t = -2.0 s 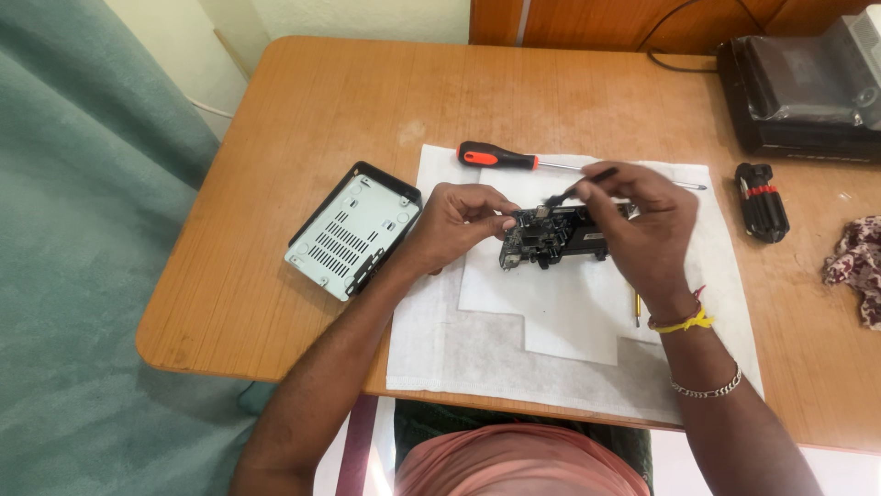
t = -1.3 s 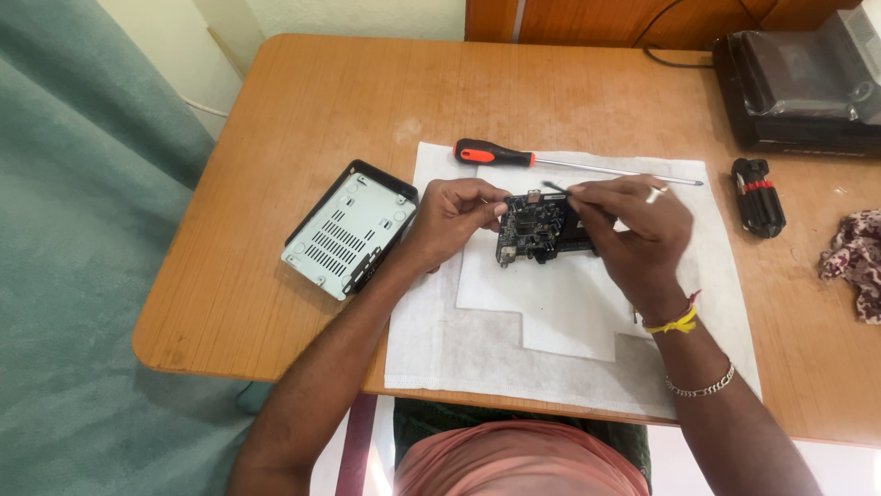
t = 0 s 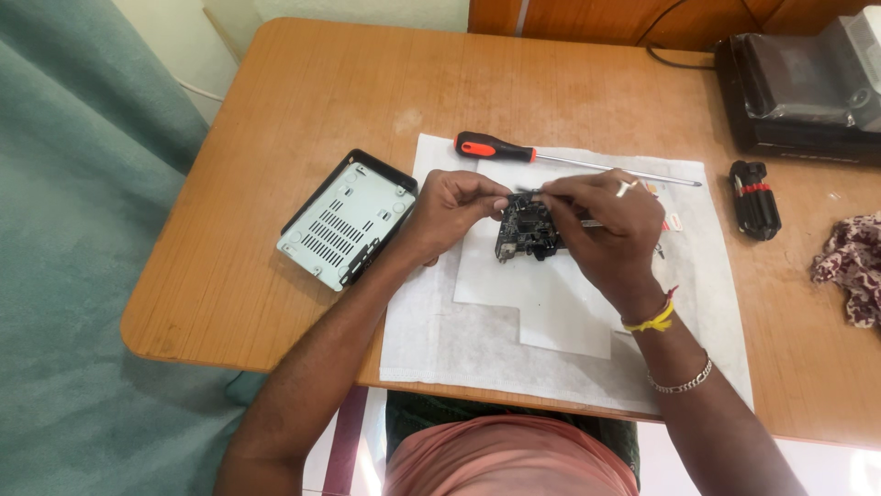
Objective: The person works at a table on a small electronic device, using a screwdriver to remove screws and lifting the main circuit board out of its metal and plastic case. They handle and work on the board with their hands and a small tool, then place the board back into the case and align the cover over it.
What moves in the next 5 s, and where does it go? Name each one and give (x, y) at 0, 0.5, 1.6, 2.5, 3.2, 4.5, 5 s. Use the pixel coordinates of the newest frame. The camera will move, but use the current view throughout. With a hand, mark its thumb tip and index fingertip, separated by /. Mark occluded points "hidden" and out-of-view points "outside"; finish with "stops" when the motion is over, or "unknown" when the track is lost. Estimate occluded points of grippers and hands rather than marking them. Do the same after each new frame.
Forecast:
right hand: (539, 196)/(542, 191) (550, 213)/(547, 205) (528, 237)/(524, 234) (559, 213)/(556, 208) (548, 224)/(546, 216) (562, 230)/(556, 226) (564, 232)/(561, 232)

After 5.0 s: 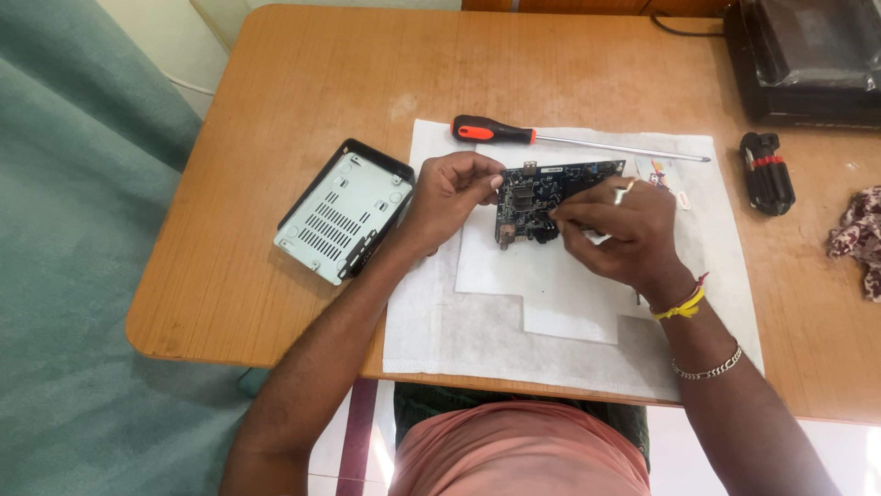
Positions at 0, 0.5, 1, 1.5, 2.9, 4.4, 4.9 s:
right hand: (561, 216)/(558, 216) (539, 228)/(536, 224) (532, 232)/(527, 225) (547, 253)/(539, 250) (551, 243)/(548, 240) (568, 237)/(563, 233) (575, 236)/(574, 234)

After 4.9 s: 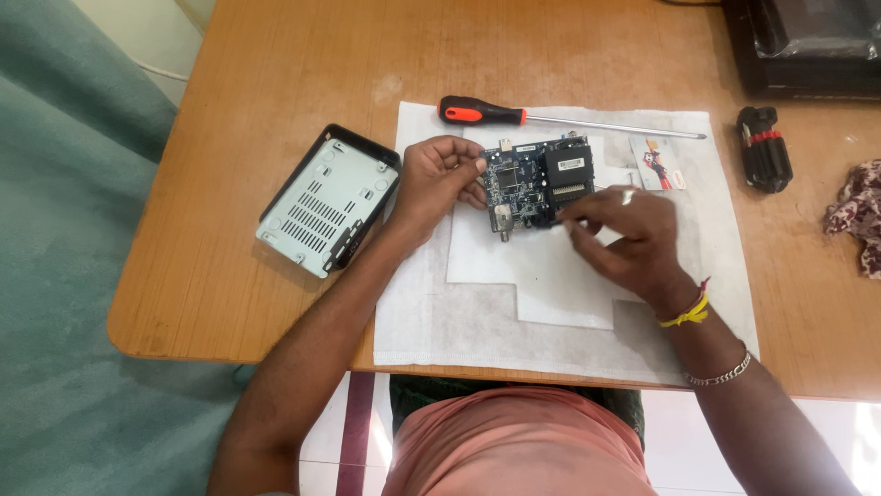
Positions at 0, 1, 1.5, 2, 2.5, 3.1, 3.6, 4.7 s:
right hand: (568, 219)/(566, 217) (565, 225)/(556, 215) (573, 219)/(563, 210) (574, 224)/(565, 217) (593, 201)/(589, 193) (598, 202)/(590, 195) (612, 210)/(604, 200) (608, 219)/(600, 212)

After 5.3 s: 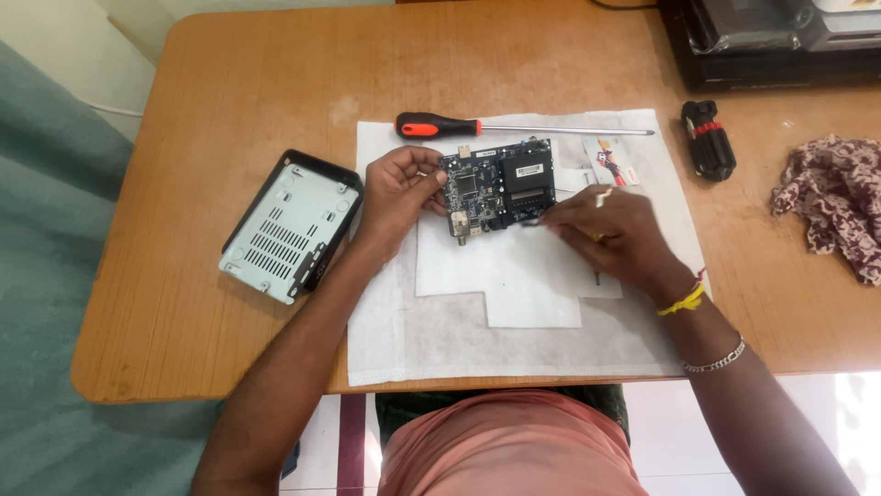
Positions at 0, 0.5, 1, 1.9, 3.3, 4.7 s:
small black cleaning brush: (541, 220) (554, 211) (566, 202) (593, 179) hidden (504, 155)
right hand: (555, 225)/(546, 219) (572, 223)/(562, 212) (582, 212)/(574, 203) (600, 177)/(594, 171) (514, 188)/(505, 180) (515, 159)/(508, 148)

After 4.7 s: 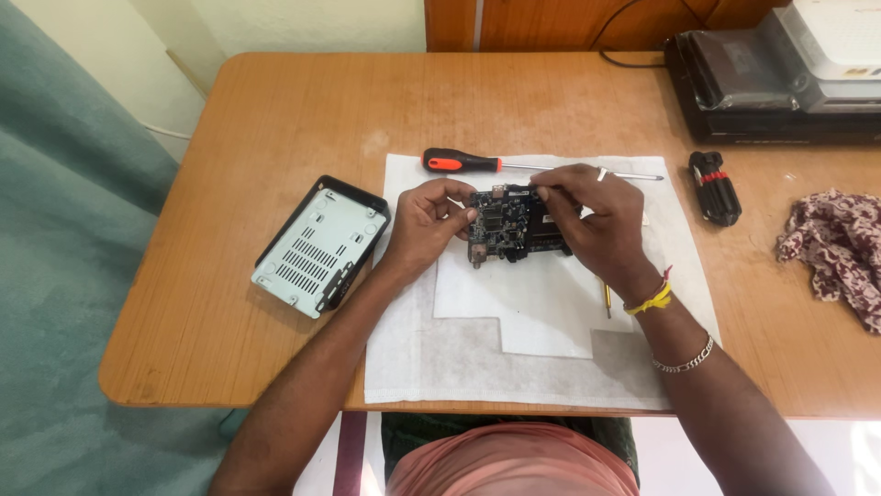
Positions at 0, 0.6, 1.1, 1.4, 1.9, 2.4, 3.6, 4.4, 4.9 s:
small black cleaning brush: (529, 187) (548, 177) (553, 193) (554, 193) (601, 180) (588, 180) (626, 186) (623, 179) (617, 181)
left hand: (474, 212)/(476, 195) (476, 212)/(477, 195) (475, 211)/(476, 196) (475, 212)/(476, 196) (475, 212)/(476, 197) (475, 213)/(476, 197) (475, 210)/(476, 198) (458, 196)/(459, 182) (461, 198)/(461, 183)
right hand: (538, 191)/(532, 182) (564, 181)/(558, 172) (568, 197)/(565, 188) (570, 193)/(565, 183) (607, 175)/(602, 166) (594, 177)/(590, 166) (636, 177)/(632, 160) (640, 184)/(640, 182) (591, 201)/(588, 196)

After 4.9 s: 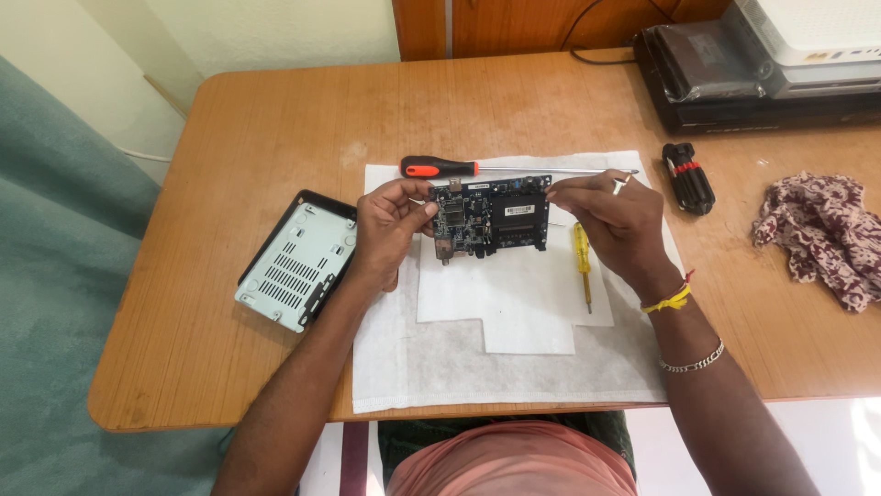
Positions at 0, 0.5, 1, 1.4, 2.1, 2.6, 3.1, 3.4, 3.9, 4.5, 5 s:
small black cleaning brush: (582, 178) (577, 180) (566, 194) (546, 195) hidden hidden hidden (565, 206) (551, 214) (547, 231) (549, 232)
right hand: (558, 199)/(554, 195) (585, 178)/(583, 173) (572, 189)/(568, 181) (558, 195)/(556, 197) (523, 217)/(515, 215) (506, 228)/(500, 224) (534, 240)/(525, 236) (571, 205)/(565, 198) (560, 215)/(556, 205) (559, 229)/(551, 218) (562, 230)/(553, 224)

